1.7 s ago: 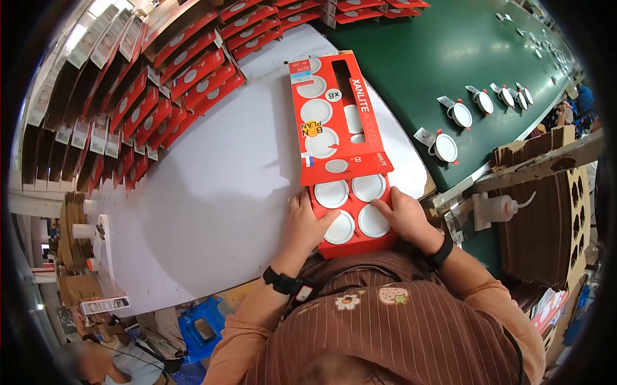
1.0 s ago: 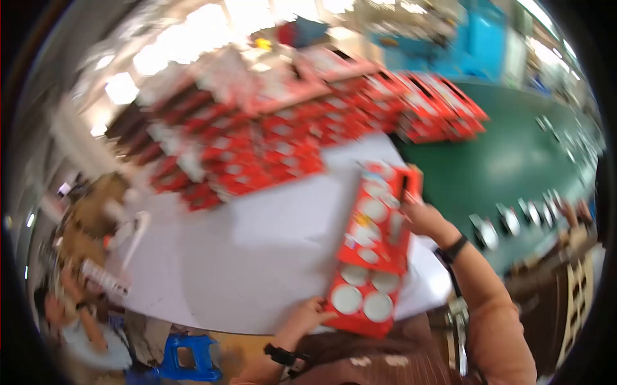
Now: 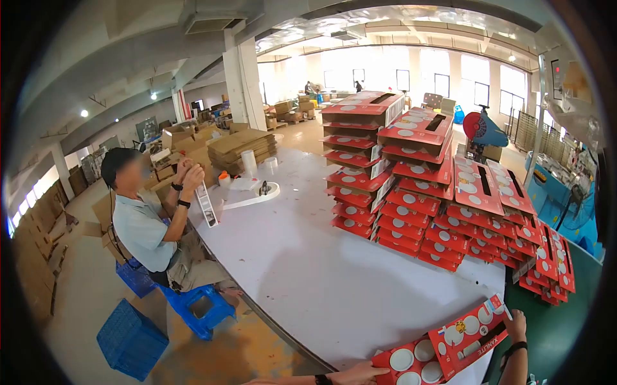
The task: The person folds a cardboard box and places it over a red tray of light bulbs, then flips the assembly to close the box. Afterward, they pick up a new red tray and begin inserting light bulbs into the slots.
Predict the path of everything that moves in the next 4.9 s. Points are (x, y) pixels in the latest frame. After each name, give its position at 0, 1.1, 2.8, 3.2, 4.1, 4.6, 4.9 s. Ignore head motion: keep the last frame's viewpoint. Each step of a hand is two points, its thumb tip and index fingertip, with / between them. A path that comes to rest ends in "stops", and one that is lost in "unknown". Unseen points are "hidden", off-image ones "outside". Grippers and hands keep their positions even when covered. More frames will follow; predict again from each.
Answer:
red printed Xanlite box: (469, 337) (399, 339) hidden (279, 236) stops
round white light with red clips: (514, 383) (514, 383) (514, 383) (514, 383) outside outside outside
left hand: (391, 368)/(394, 368) (370, 342)/(374, 338) (416, 327)/(418, 317) outside/(513, 364) (440, 345)/(453, 326) outside/(471, 383) outside/(455, 379)
right hand: (506, 318)/(513, 313) (458, 333)/(462, 327) unknown

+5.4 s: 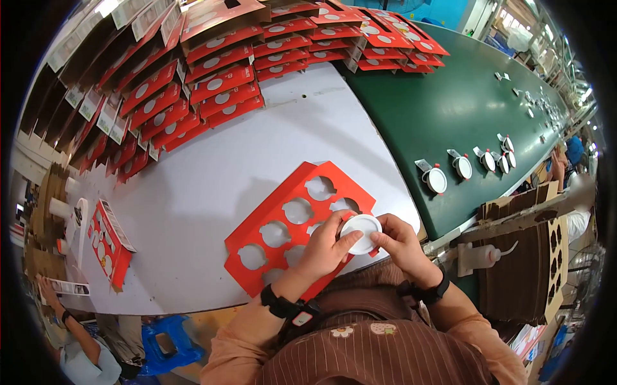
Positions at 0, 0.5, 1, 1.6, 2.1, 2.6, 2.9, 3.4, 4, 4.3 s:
red eight-slot cardboard tray: (297, 231) (304, 229) (309, 227) (307, 232) (311, 243) (313, 243) (297, 240) (277, 222) (293, 210) (293, 210)
round white light with red clips: (361, 234) (360, 186) (355, 185) (349, 196) (361, 201) (370, 204) (362, 202) (330, 198) stops
round white light with red clips: (436, 180) (436, 180) (436, 180) (436, 180) (436, 180) (436, 180) (436, 180) (436, 180) (412, 188) (387, 235)
left hand: (354, 229)/(350, 211) (315, 192)/(315, 195) (330, 204)/(321, 198) (344, 213)/(335, 208) (360, 215)/(345, 210) (362, 216)/(350, 210) (345, 211)/(342, 213) (309, 206)/(296, 196) (329, 223)/(328, 208) (379, 240)/(387, 215)
right hand: (374, 231)/(370, 226) (369, 181)/(371, 183) (365, 179)/(371, 175) (361, 191)/(368, 190) (378, 200)/(373, 180) (389, 196)/(387, 184) (382, 183)/(387, 176) (431, 195)/(437, 194) (418, 191)/(428, 186) (392, 238)/(407, 222)

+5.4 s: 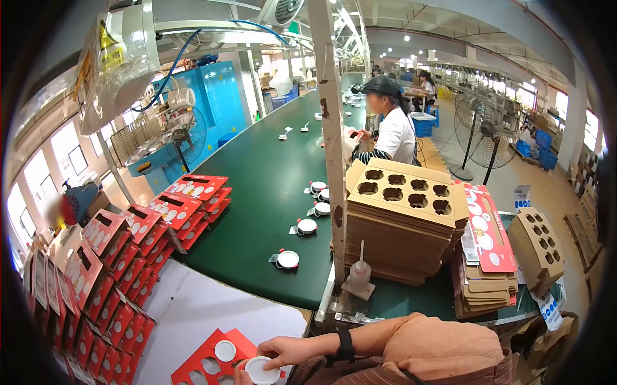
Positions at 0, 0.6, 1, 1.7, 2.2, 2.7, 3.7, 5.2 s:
red eight-slot cardboard tray: (217, 364) (216, 377) (220, 382) outside (233, 383) (239, 375) (236, 384) (214, 366)
round white light with red clips: (261, 371) (256, 355) (237, 365) (241, 365) (255, 356) (264, 357) (259, 378) (222, 360)
round white light with red clips: (287, 259) (287, 259) (287, 259) (287, 259) (287, 259) (287, 259) (287, 259) (246, 347)
left hand: (242, 370)/(245, 362) (227, 375)/(233, 379) (238, 372)/(240, 371) (256, 368)/(253, 365) (259, 361)/(253, 360) (271, 352)/(265, 353) (263, 368)/(259, 366) (252, 356)/(236, 339)
right hand: (266, 369)/(263, 362) (272, 349)/(270, 340) (254, 354)/(257, 348) (258, 353)/(254, 346) (272, 338)/(264, 327) (272, 339)/(280, 339) (275, 362)/(272, 361) (262, 353)/(252, 337)

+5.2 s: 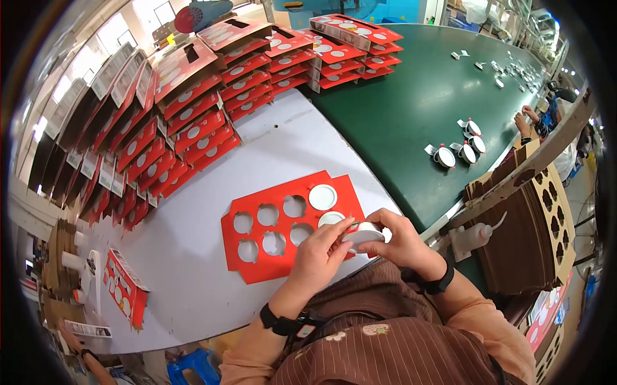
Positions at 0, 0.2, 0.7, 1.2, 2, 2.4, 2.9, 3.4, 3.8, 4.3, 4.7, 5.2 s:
red eight-slot cardboard tray: (291, 226) (291, 226) (282, 228) (293, 232) (302, 245) (304, 246) (299, 231) (289, 221) (281, 227) (281, 227) (281, 227) (285, 231)
round white light with red clips: (362, 236) (356, 259) (338, 218) (314, 205) (317, 221) (314, 223) (288, 204) stops
round white light with red clips: (444, 157) (444, 157) (444, 157) (444, 157) (444, 157) (444, 157) (444, 157) (427, 160) (349, 204) (314, 250) (324, 254) (311, 228)
left hand: (350, 245)/(350, 216) (346, 264)/(349, 233) (280, 209)/(276, 210) (291, 218)/(290, 215) (307, 235)/(294, 225) (308, 234)/(304, 226) (284, 223)/(280, 217) (278, 220)/(263, 213) (334, 221)/(326, 190) (310, 259)/(305, 232) (309, 261)/(301, 245) (293, 247)/(289, 242)
right hand: (361, 248)/(366, 224) (356, 266)/(355, 241) (340, 210)/(341, 213) (318, 199)/(326, 194) (326, 216)/(327, 210) (324, 224)/(326, 211) (375, 182)/(381, 173) (424, 162)/(437, 159) (350, 213)/(355, 188) (325, 249)/(323, 233) (331, 247)/(331, 242) (315, 224)/(320, 216)

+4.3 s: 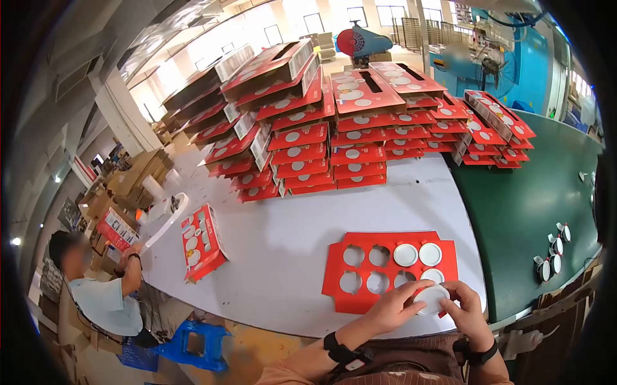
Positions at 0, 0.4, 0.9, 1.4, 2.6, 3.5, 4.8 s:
red eight-slot cardboard tray: (390, 270) (390, 270) (393, 275) (394, 284) (402, 276) (404, 265) (404, 265)
round white light with red clips: (431, 299) (430, 306) (422, 282) (418, 287) (425, 278) (432, 276) (432, 276)
round white light with red clips: (544, 270) (544, 270) (544, 270) (544, 270) (544, 270) (505, 258) (434, 293)
left hand: (424, 305)/(431, 282) (415, 308)/(411, 293) (399, 292)/(395, 286) (405, 298)/(400, 292) (406, 293)/(403, 280) (416, 286)/(420, 273) (425, 300)/(431, 278)
right hand: (439, 302)/(442, 289) (439, 303)/(439, 299) (428, 280)/(434, 275) (424, 286)/(429, 277) (432, 297)/(429, 286) (505, 255)/(510, 248) (439, 304)/(444, 280)

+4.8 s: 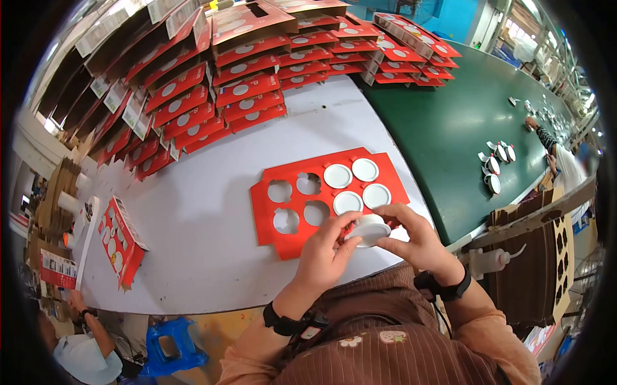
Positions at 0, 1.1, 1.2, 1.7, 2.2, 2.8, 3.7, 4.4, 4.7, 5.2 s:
red eight-slot cardboard tray: (326, 200) (333, 214) (334, 215) (335, 219) (337, 219) (341, 220) (335, 207) stops
round white light with red clips: (367, 232) (321, 195) (321, 197) (323, 201) (320, 206) (325, 207) (315, 188) stops
round white light with red clips: (493, 183) (493, 183) (493, 183) (493, 183) (493, 183) (493, 183) (469, 181) (373, 224) (374, 248) (384, 277)
left hand: (359, 242)/(358, 215) (309, 215)/(300, 202) (309, 218)/(301, 204) (312, 221)/(300, 207) (312, 223)/(309, 209) (315, 220)/(311, 211) (299, 201)/(289, 186) (360, 235)/(355, 197) (361, 255)/(347, 202) (377, 288)/(386, 240)
right hand: (378, 244)/(376, 214) (331, 189)/(334, 185) (333, 190)/(335, 186) (334, 195)/(331, 191) (334, 210)/(328, 189) (347, 240)/(336, 217) (468, 177)/(474, 180) (380, 232)/(383, 212) (380, 246)/(375, 228) (380, 252)/(377, 249)

